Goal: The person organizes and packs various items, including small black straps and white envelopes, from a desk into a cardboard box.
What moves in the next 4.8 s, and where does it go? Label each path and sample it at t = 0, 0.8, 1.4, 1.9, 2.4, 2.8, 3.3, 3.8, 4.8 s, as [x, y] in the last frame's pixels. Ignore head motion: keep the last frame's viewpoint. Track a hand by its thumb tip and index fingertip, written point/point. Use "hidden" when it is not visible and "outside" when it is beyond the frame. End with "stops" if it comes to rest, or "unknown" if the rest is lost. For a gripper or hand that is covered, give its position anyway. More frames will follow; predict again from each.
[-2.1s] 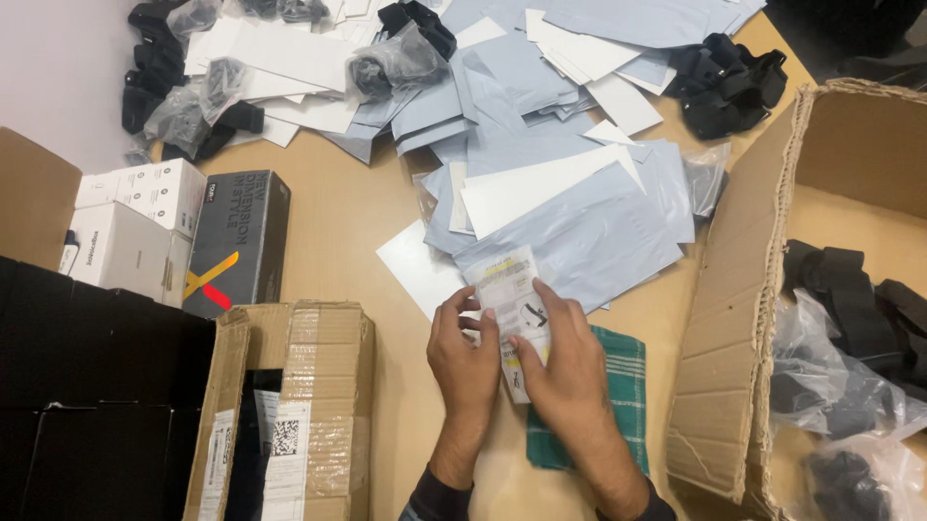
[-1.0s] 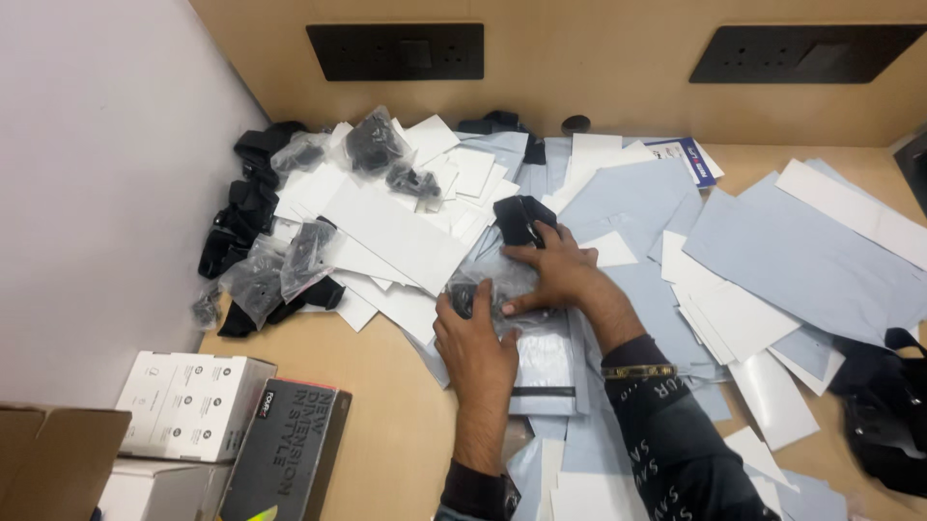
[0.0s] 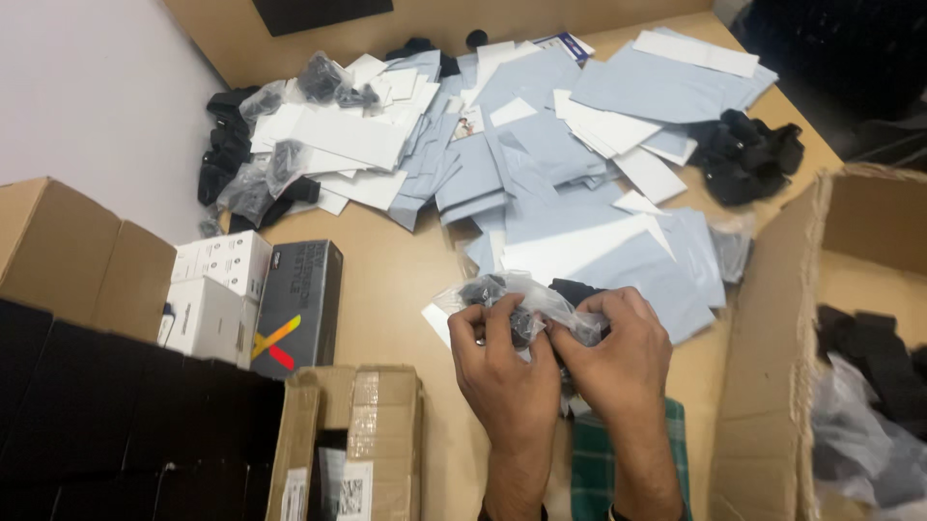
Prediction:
white and yellow printed packet: [546, 346] [546, 346] [546, 346] [546, 346] [536, 332] [523, 384] [513, 380] [541, 393] [568, 394]
bunch of bagged black parts and strap: [533, 307] [872, 353] stops
large open cardboard box: [833, 355] [833, 355] [883, 410] [833, 369] stops
clear bag with black mount: [729, 249] [729, 249] [729, 249] [729, 249] [729, 249] [729, 249] [729, 249] [729, 249] [678, 253]
left hand: [538, 329]/[516, 298] outside outside outside [519, 406]/[483, 372] [509, 424]/[485, 391] [532, 458]/[508, 399] [556, 413]/[531, 377] [583, 395]/[569, 363]
right hand: [553, 325]/[582, 313] outside outside outside [544, 383]/[574, 340] [532, 411]/[551, 376] [517, 442]/[535, 409] [634, 360]/[629, 339] [707, 265]/[698, 261]

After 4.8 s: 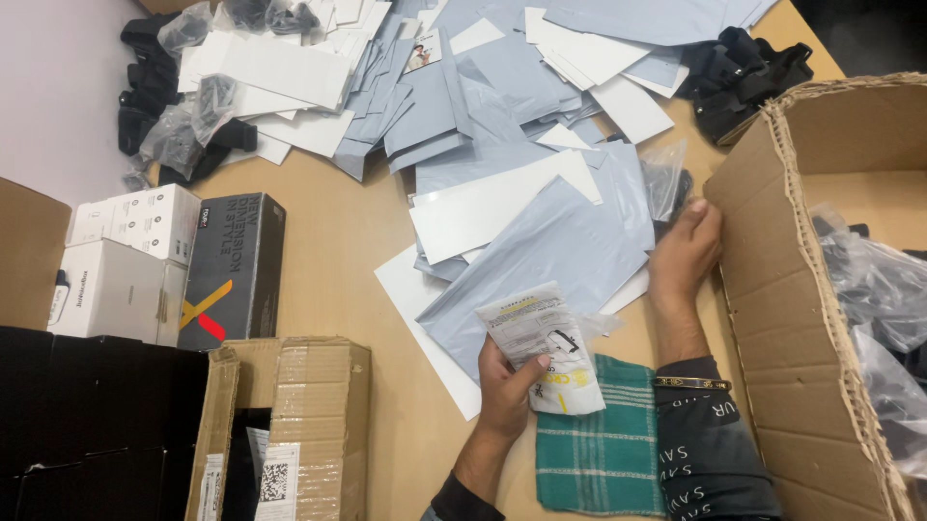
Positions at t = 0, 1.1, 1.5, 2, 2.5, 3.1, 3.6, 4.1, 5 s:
white and yellow printed packet: [543, 349] [515, 317] [484, 309] [483, 296] [483, 289] [511, 262] [842, 136] [840, 169] [840, 169]
clear bag with black mount: [666, 191] [570, 237] [511, 320] [507, 326] [510, 339] [548, 328] [891, 221] outside hidden
left hand: [545, 357]/[533, 321] [506, 312]/[526, 296] [518, 322]/[518, 295] [501, 312]/[480, 279] [494, 315]/[483, 292] [531, 299]/[506, 268] [802, 158]/[747, 121] [748, 203]/[684, 163] [390, 127]/[392, 118]
right hand: [699, 203]/[691, 200] [652, 220]/[644, 224] [529, 252]/[529, 264] [538, 265]/[541, 269] [540, 290]/[528, 273] [580, 293]/[566, 271] [914, 244]/[865, 180] outside/[913, 151] [411, 111]/[405, 104]

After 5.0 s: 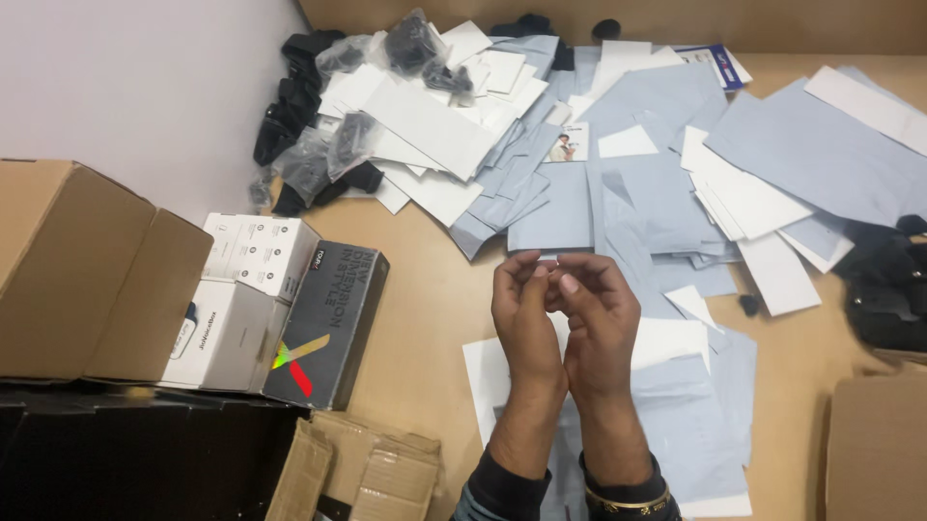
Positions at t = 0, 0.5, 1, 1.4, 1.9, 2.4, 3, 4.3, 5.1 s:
bunch of plastic bags and black straps: [327, 162] [327, 162] [339, 162] [347, 164] [467, 249] [582, 377] outside hidden hidden
left hand: [538, 273]/[540, 257] [448, 180]/[439, 170] [269, 124]/[258, 127] [326, 145]/[316, 155] [518, 221]/[478, 236] outside/[628, 507] unknown
right hand: [573, 279]/[564, 261] [467, 185]/[474, 173] [335, 195]/[289, 122] [343, 178]/[333, 154] [479, 288]/[502, 236] outside unknown

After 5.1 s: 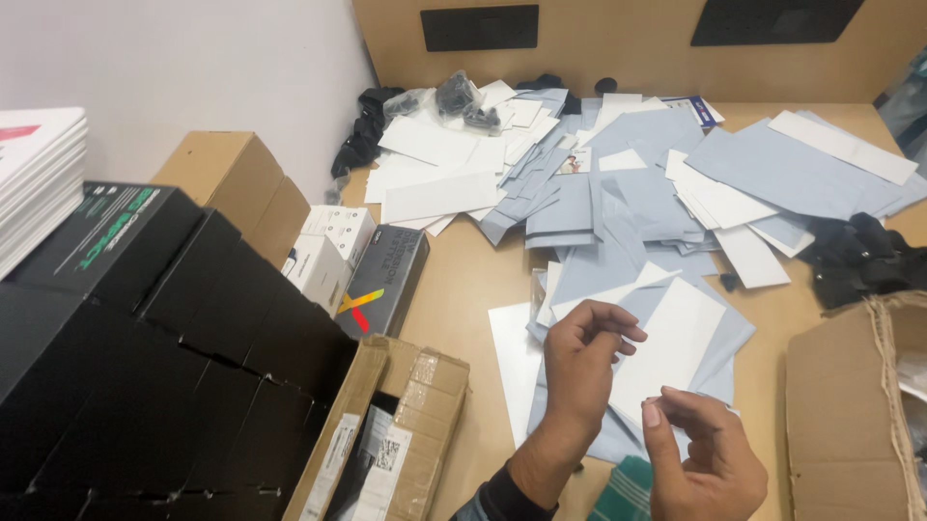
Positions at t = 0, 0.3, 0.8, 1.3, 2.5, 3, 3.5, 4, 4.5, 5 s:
large open cardboard box: [862, 412] [862, 412] [862, 412] [862, 412] [862, 412] [862, 412] [862, 412] outside outside [880, 451]
bundle of black straps: [359, 142] [359, 142] [359, 142] [358, 151] [518, 222] [704, 404] outside outside stops
clear zip bag of black parts: [455, 95] [455, 95] [455, 95] [454, 100] [557, 231] [792, 405] outside outside outside outside
left hand: [613, 335]/[631, 323] [604, 274]/[620, 262] [532, 173]/[540, 162] [392, 138]/[375, 104] [509, 205]/[500, 211] [721, 423]/[698, 413] outside outside outside outside
right hand: [651, 409]/[670, 394] [632, 316]/[647, 301] [552, 189]/[576, 158] [438, 123]/[440, 75] [582, 215]/[577, 226] [783, 433]/[816, 433] outside outside outside outside

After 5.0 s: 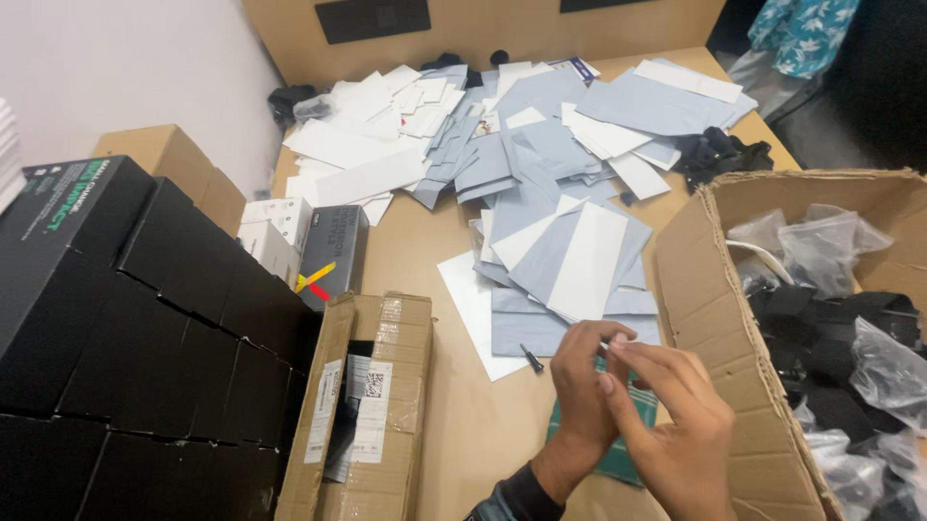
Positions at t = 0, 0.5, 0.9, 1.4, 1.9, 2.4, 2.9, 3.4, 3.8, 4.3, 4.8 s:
black elastic strap: [448, 64] [448, 64] [448, 64] [448, 64] [447, 68] [503, 49] [493, 137] [546, 183] [583, 218] [586, 245] [575, 253]
black straps with buckles: [717, 158] [717, 158] [717, 158] [717, 158] [717, 158] [717, 158] [717, 158] [717, 158] [695, 172] [694, 176] [645, 154]
left hand: [621, 336]/[625, 337] [556, 208]/[563, 216] [539, 122]/[545, 130] [467, 96]/[459, 73] [459, 109]/[452, 92] [461, 109]/[455, 91] [480, 111]/[488, 114] [536, 143]/[542, 144] [580, 168]/[588, 172] [581, 184]/[594, 193] [568, 192]/[588, 197]
right hand: [615, 376]/[628, 347] [568, 226]/[565, 222] [553, 134]/[549, 134] [481, 87]/[477, 47] [470, 78]/[447, 58] [510, 61]/[518, 43] [495, 129]/[498, 105] [587, 133]/[598, 127] [653, 177]/[698, 144] [660, 183]/[683, 185] [635, 165]/[650, 166]

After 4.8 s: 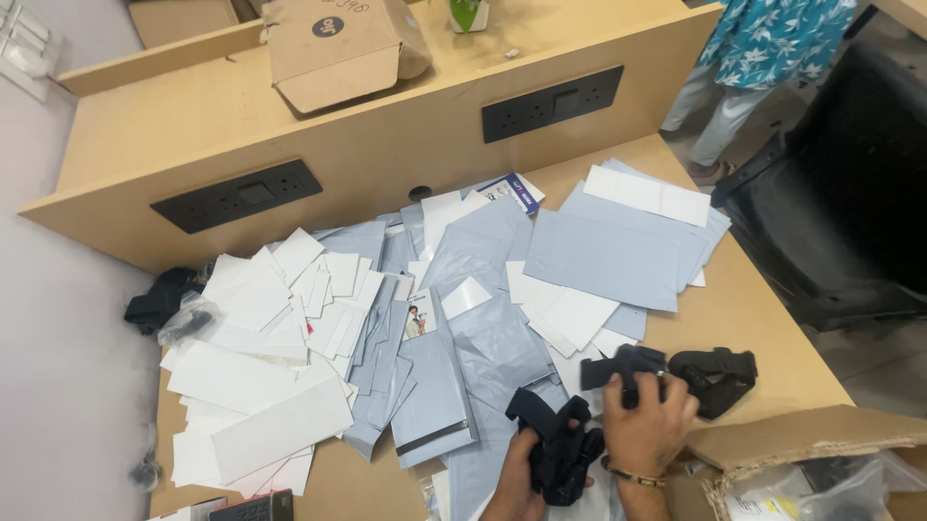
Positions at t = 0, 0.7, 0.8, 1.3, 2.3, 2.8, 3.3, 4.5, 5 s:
large open cardboard box: [811, 475] [811, 475] [811, 475] [811, 475] outside outside outside outside hidden
black elastic strap: [558, 439] outside outside outside outside outside outside hidden hidden
black straps with buckles: [626, 372] outside outside outside outside hidden hidden hidden hidden
small coiled black strap: [717, 378] [717, 378] [717, 378] [717, 378] [717, 378] [700, 373] [691, 369] outside [196, 421]
left hand: [536, 424]/[562, 416] outside outside outside outside outside outside outside [169, 409]/[168, 420]
right hand: [615, 379]/[635, 377] outside outside outside outside [701, 417]/[681, 371] [704, 361]/[698, 361] outside [192, 371]/[192, 350]

